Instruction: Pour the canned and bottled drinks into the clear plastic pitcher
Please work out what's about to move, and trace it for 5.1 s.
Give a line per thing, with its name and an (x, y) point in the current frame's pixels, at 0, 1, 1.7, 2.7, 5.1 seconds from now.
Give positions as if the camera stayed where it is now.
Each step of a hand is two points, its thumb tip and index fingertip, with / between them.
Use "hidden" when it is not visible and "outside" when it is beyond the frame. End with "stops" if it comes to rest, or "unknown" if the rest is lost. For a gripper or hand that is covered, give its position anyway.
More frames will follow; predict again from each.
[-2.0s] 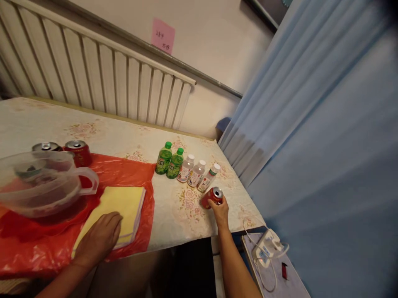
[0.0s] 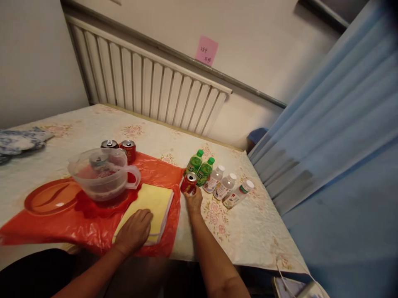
red drink can: (188, 183) (187, 177) (184, 179) (173, 186) (173, 186)
clear plastic pitcher: (102, 175) (102, 175) (102, 175) (102, 175) (132, 175)
left hand: (147, 221)/(153, 220) (146, 221)/(152, 220) (146, 224)/(152, 221) (140, 231)/(150, 226) unknown
right hand: (186, 191)/(192, 185) (183, 187)/(189, 181) (184, 188)/(191, 182) (180, 208)/(181, 209) (162, 160)/(163, 172)

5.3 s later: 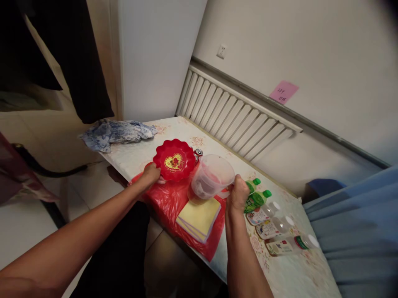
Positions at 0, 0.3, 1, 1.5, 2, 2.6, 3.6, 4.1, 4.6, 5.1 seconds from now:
clear plastic pitcher: (212, 177) (206, 178) (197, 177) (197, 177) (198, 179) (200, 180) (201, 182) stops
red scalloped plate: (175, 161) (176, 144) (197, 122) (209, 130) (215, 134) (224, 141) stops
left hand: (163, 167)/(165, 167) (164, 153)/(168, 151) (181, 134)/(186, 130) (188, 139)/(193, 136) (191, 139)/(196, 138) (195, 141)/(200, 140) (196, 142)/(201, 141) (195, 143)/(201, 140) (196, 143)/(201, 141) (195, 144)/(199, 145)
right hand: (237, 175)/(233, 185) (231, 175)/(226, 184) (222, 171)/(219, 181) (222, 171)/(218, 181) (224, 172)/(220, 182) (227, 173)/(223, 183) (229, 174)/(225, 185) (229, 175)/(225, 185) stops

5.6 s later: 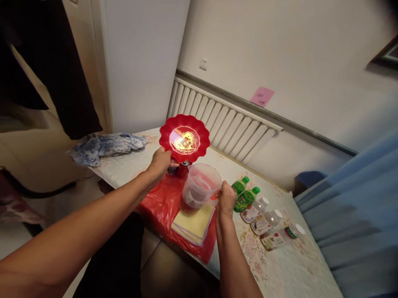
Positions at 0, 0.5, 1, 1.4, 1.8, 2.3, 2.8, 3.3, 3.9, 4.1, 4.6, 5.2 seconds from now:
clear plastic pitcher: (200, 186) (211, 190) (207, 180) (188, 175) (182, 178) stops
red scalloped plate: (185, 139) (174, 174) (172, 184) (170, 192) (173, 193) stops
left hand: (174, 154)/(175, 151) (166, 182)/(167, 181) unknown
right hand: (224, 182)/(221, 191) (235, 186)/(232, 194) (231, 177)/(228, 185) (211, 171)/(208, 179) (201, 175)/(198, 183) (211, 193)/(207, 197) (202, 223)/(199, 226) (203, 223)/(200, 226) (203, 223)/(200, 226) (206, 224)/(203, 224) (222, 228)/(222, 229) (214, 229)/(214, 233)

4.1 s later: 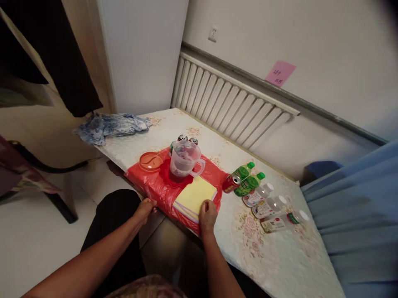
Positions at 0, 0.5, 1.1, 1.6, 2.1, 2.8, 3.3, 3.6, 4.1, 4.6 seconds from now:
left hand: (159, 202)/(154, 202) (161, 204)/(157, 203) (160, 204)/(157, 204) (160, 204)/(157, 204) (161, 203)/(157, 204) (165, 219)/(159, 222) (194, 209)/(193, 209) (194, 208)/(194, 209) (191, 214)/(195, 214) (193, 212)/(195, 212)
right hand: (206, 204)/(204, 204) (222, 209)/(221, 210) (214, 209)/(214, 213) (215, 209)/(215, 214) (211, 214)/(213, 220) (219, 213)/(218, 219) (220, 214)/(218, 220) (220, 195)/(220, 201) (192, 150)/(192, 141) (185, 150)/(184, 142)

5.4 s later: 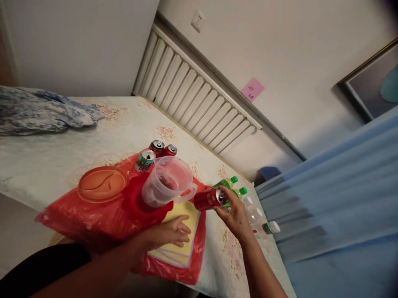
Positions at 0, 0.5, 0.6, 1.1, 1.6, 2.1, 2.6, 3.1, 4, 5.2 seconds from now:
clear plastic pitcher: (167, 183) (167, 183) (167, 183) (167, 183) (166, 182) (180, 167) (213, 183) (207, 203) (202, 204) (201, 201)
red drink can: (209, 199) (193, 229) (191, 230) (184, 227) (179, 232) (178, 229) (173, 207) (165, 191) stops
left hand: (187, 237)/(190, 218) (185, 249)/(194, 217) (184, 251)/(194, 219) (176, 248)/(187, 218) (170, 255)/(182, 226) (168, 253)/(183, 220) (167, 225)/(178, 201) (162, 205)/(169, 185) stops
right hand: (215, 205)/(220, 186) (199, 240)/(198, 214) (196, 241)/(194, 215) (201, 213)/(200, 202) (190, 186)/(188, 197) (209, 164)/(212, 179) (241, 171)/(248, 187) (231, 183)/(236, 195) (218, 185)/(217, 180) (214, 180)/(213, 177)

